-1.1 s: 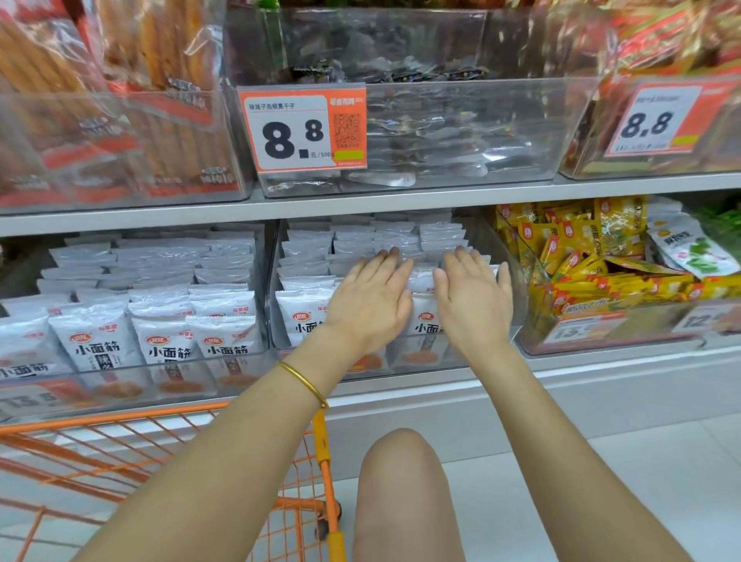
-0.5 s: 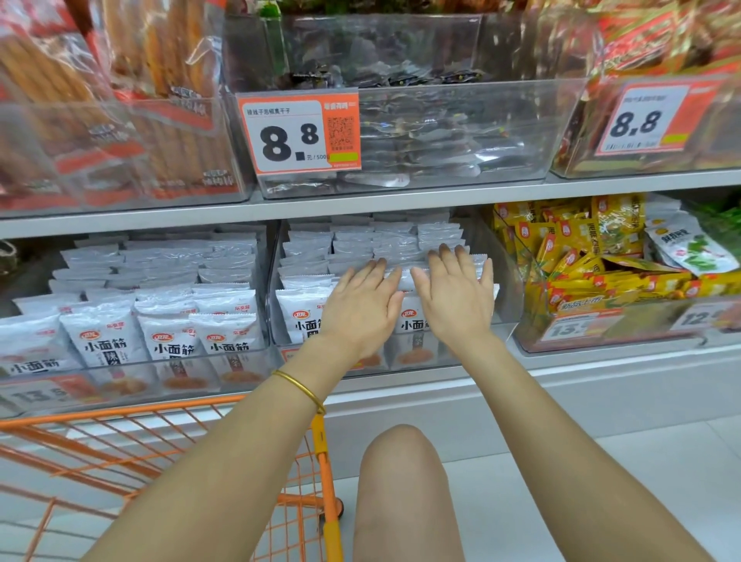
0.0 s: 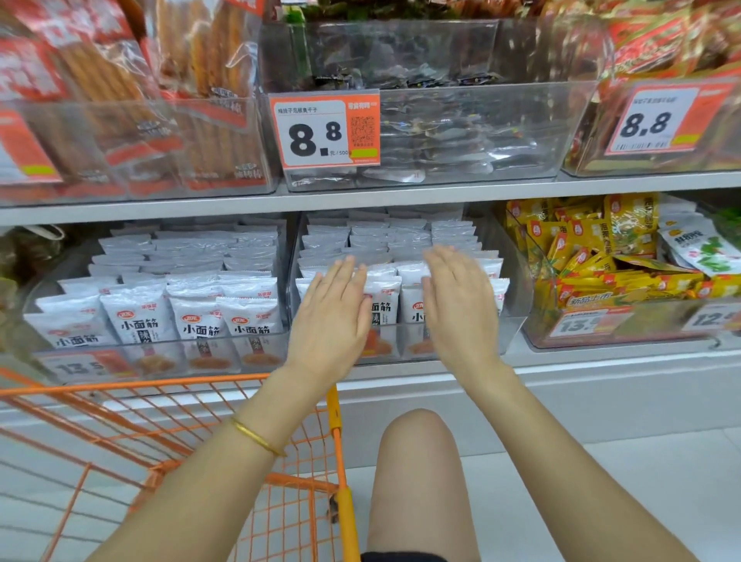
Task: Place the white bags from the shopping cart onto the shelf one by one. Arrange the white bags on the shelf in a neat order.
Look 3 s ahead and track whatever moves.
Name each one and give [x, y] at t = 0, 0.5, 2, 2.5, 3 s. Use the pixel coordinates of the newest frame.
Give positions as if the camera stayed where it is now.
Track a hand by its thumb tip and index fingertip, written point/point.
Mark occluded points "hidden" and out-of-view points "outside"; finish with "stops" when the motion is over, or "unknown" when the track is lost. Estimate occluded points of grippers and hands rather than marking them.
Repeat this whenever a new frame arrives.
small orange shopping cart: [197, 481] [197, 481] outside outside outside
left hand: [369, 297]/[361, 264] [247, 429]/[236, 386] outside outside outside
right hand: [427, 275]/[427, 258] [312, 394]/[299, 360] outside outside outside

